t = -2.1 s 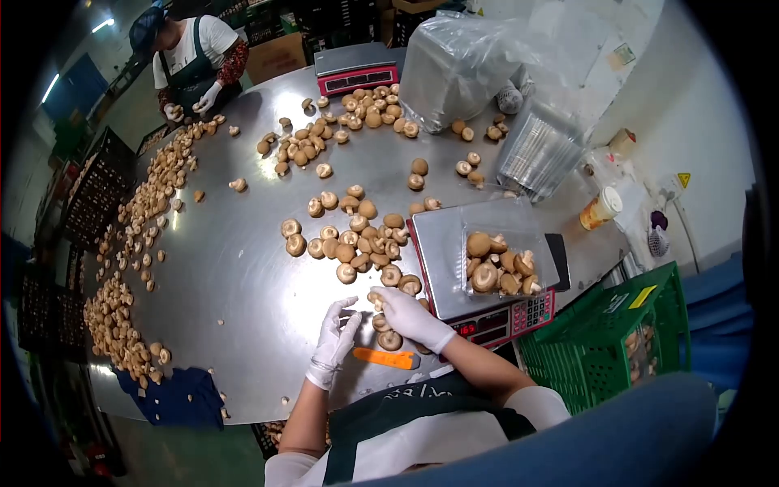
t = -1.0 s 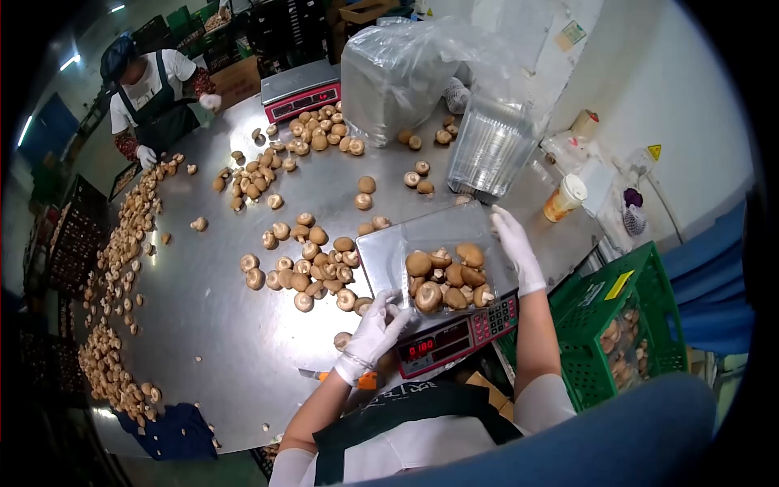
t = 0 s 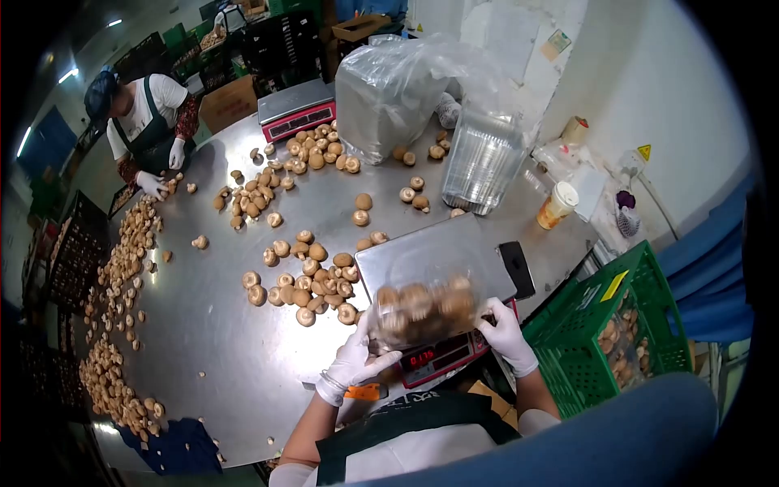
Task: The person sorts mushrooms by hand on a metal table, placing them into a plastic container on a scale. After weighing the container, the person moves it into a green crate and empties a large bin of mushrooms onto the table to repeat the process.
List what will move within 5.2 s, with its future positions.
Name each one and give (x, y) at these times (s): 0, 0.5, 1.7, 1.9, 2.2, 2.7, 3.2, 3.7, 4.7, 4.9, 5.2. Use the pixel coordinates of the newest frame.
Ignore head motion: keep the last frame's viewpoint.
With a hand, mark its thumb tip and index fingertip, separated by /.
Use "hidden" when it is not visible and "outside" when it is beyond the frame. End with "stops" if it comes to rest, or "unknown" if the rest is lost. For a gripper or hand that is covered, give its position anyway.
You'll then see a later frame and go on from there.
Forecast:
clear plastic clamshell container: (424, 309) (432, 330) (638, 301) (642, 299) (642, 299) (642, 299) hidden hidden hidden hidden hidden
clear plastic clamshell container: hidden hidden hidden hidden hidden (495, 105) (443, 282) (430, 289) stops
handful of brown mushrooms: hidden hidden hidden hidden hidden hidden (384, 368) (384, 368) (355, 357) (343, 351) (354, 358)
bunch of brown mushrooms: hidden hidden hidden hidden hidden hidden (348, 363) (336, 366) (315, 370) (304, 370) (312, 373)
left hand: (395, 348)/(383, 313) (417, 366)/(411, 331) (364, 325)/(353, 305) (354, 332)/(341, 312) (332, 349)/(316, 332) (320, 369)/(302, 354) (319, 356)/(303, 342) (375, 375)/(366, 344) (328, 375)/(310, 360) (320, 371)/(307, 362) (291, 364)/(310, 357)
right hand: (475, 318)/(477, 312) (472, 337)/(475, 301) (641, 251)/(644, 245) (576, 178)/(574, 172) (492, 142)/(491, 144) (522, 122)/(518, 120) (481, 310)/(476, 305) (398, 377)/(387, 371) (353, 356)/(349, 340) (340, 353)/(334, 350) (350, 337)/(333, 356)

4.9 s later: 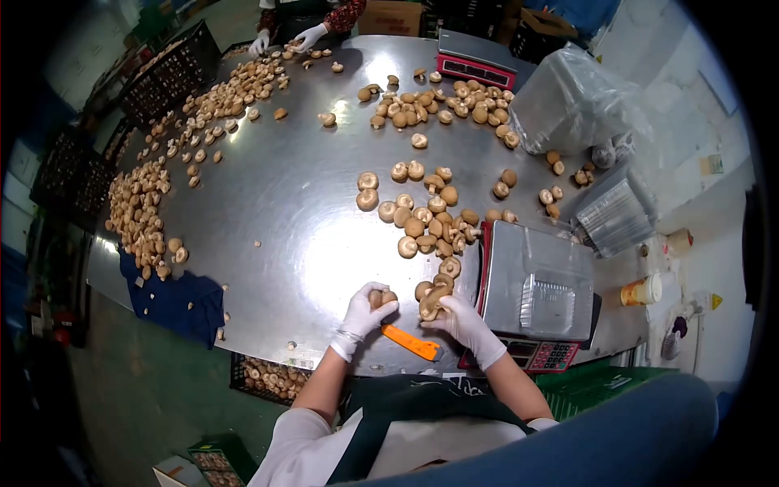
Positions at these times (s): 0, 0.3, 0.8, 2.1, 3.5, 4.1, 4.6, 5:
handful of brown mushrooms: (433, 301) (443, 313) (447, 317) (444, 325) (426, 338) (564, 309) (538, 310) (548, 317)
bunch of brown mushrooms: (382, 298) (397, 307) (407, 307) (405, 335) (376, 304) (375, 307) (419, 292) (452, 289)
left hand: (398, 308)/(388, 292) (380, 286)/(402, 290) (404, 309)/(408, 290) (413, 342)/(428, 315) (423, 347)/(419, 298) (388, 319)/(376, 284) (414, 300)/(418, 281) (442, 295)/(453, 274)
right hand: (435, 301)/(426, 295) (456, 292)/(428, 301) (464, 296)/(432, 307) (467, 296)/(420, 308) (443, 313)/(409, 317) (571, 311)/(569, 281) (545, 302)/(554, 283) (469, 302)/(471, 282)

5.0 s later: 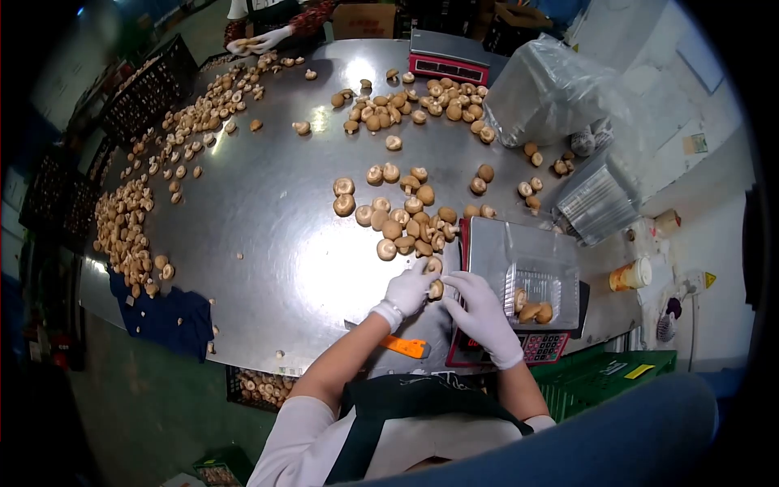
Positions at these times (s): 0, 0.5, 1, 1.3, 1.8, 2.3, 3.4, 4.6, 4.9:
bunch of brown mushrooms: (433, 289) (248, 344) (225, 396) hidden hidden hidden hidden hidden hidden
cluster of brown mushrooms: (409, 226) (409, 226) (409, 226) (409, 226) (400, 226) (386, 256) (385, 278) stops
handful of small brown mushrooms: hidden hidden hidden hidden (416, 182) (416, 182) (412, 179) (408, 240) (407, 230)
flat brown mushroom: hidden hidden hidden hidden hidden hidden (333, 284) (333, 284) (353, 287)
left hand: (424, 295)/(434, 273) (252, 344)/(246, 337) (206, 390)/(212, 391) (198, 342)/(182, 342) (356, 198)/(348, 177) (362, 267)/(360, 248) (323, 282)/(298, 256) (335, 224)/(336, 224) (352, 262)/(362, 247)
right hand: (448, 301)/(449, 280) (429, 269)/(431, 262) (289, 385)/(270, 362) (348, 293)/(347, 275) (419, 210)/(437, 198) (392, 263)/(403, 240) (398, 197)/(413, 173) (407, 243)/(408, 233) (402, 238)/(406, 231)

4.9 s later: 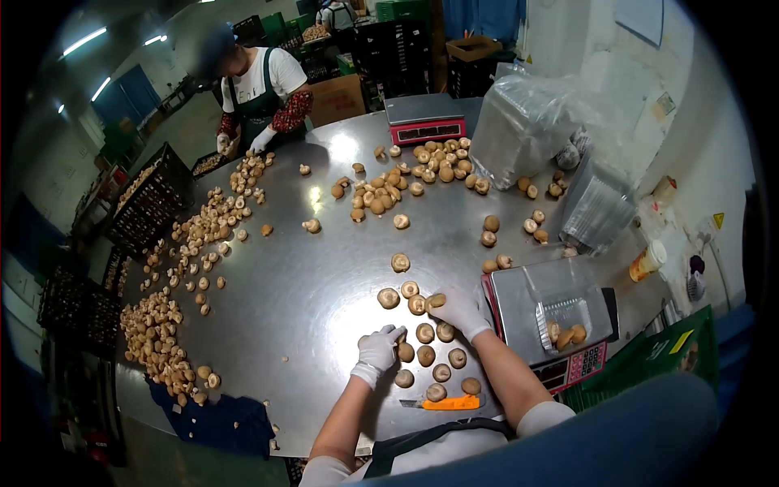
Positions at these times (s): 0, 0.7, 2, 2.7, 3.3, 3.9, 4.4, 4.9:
handful of small brown mushrooms: (436, 301) (554, 342) (565, 308) (565, 308) (565, 308) hidden hidden hidden
flat brown mushroom: (400, 365) (466, 362) (375, 361) stops
handful of brown mushrooms: hidden hidden (462, 375) (467, 372) (475, 389) (589, 302) (581, 308) (581, 308)
small brown mushroom: hidden hidden (469, 306) (469, 306) (469, 306) (469, 306) (457, 312) (443, 320)
left hand: (393, 343)/(399, 328) (476, 334)/(486, 317) (374, 367)/(369, 353) (438, 370)/(436, 356) (438, 408)/(431, 385) (559, 335)/(557, 304) (507, 293)/(507, 277) (444, 326)/(436, 309)
right hand: (434, 310)/(435, 303) (554, 344)/(545, 330) (444, 336)/(440, 326) (467, 370)/(462, 359) (465, 391)/(463, 380) (586, 314)/(594, 291) (598, 323)/(603, 300) (596, 308)/(598, 287)

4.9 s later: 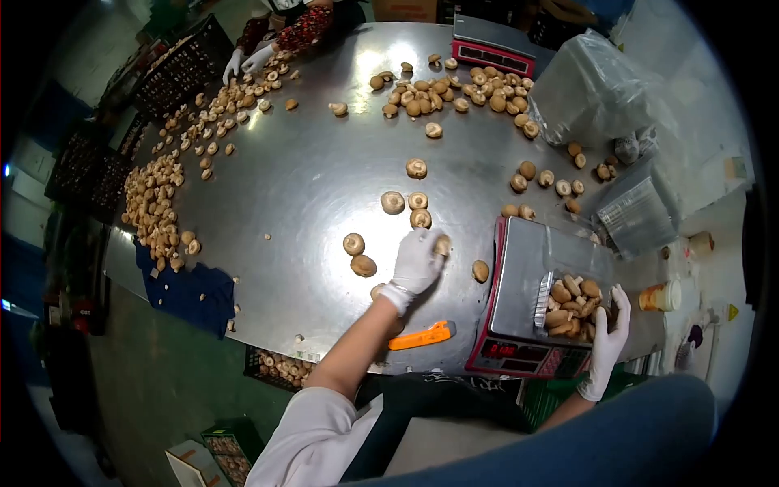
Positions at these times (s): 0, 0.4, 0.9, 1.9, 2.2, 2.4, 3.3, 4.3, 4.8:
round brown mushroom: (353, 243) (346, 248) (546, 282) (539, 278) (543, 310) (543, 310) hidden hidden hidden
small brown mushroom: (442, 246) (399, 223) stops
left hand: (440, 252)/(438, 231) (355, 251)/(344, 238) (545, 297)/(550, 270) (544, 292)/(547, 263) (448, 271)/(453, 247) (435, 278)/(442, 248) (532, 308)/(526, 292) (334, 294)/(341, 281) (359, 363)/(369, 359)
right hand: (602, 312)/(613, 291) (601, 309)/(612, 288) (611, 322)/(621, 306) (578, 332)/(591, 320) (592, 331)/(600, 321) (617, 319)/(621, 309) (554, 342)/(561, 335) (568, 321)/(578, 300) (423, 383)/(423, 369)

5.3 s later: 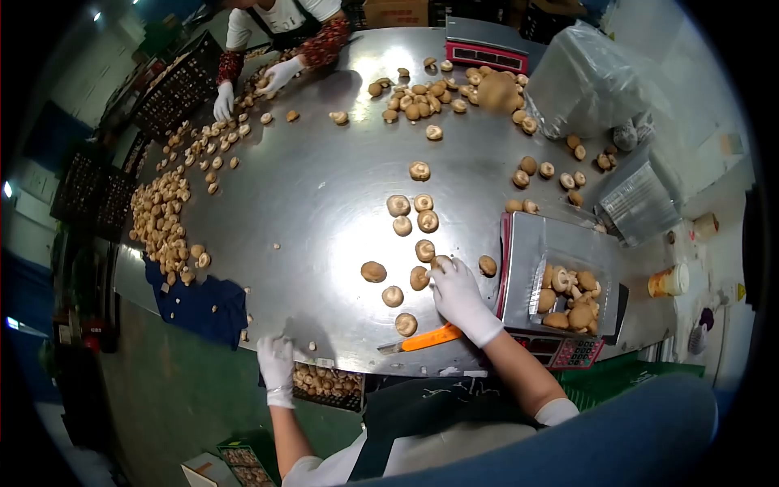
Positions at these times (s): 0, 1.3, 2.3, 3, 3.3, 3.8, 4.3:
round brown mushroom: (420, 278) (560, 327) hidden hidden hidden hidden hidden
round brown mushroom: (441, 264) (472, 313) (568, 273) stops
round brown mushroom: hidden hidden hidden (576, 314) (576, 314) (519, 300) (450, 283)
left hand: (291, 346)/(284, 339) (461, 308)/(467, 297) (559, 287)/(565, 258) (524, 282)/(520, 251) (537, 312)/(529, 275) (519, 309)/(520, 276) (453, 285)/(451, 265)
right hand: (435, 287)/(430, 275) (561, 347)/(561, 303) (579, 293)/(581, 264) (631, 281)/(630, 266) (604, 252)/(607, 240) (563, 304)/(575, 276) (580, 304)/(593, 279)

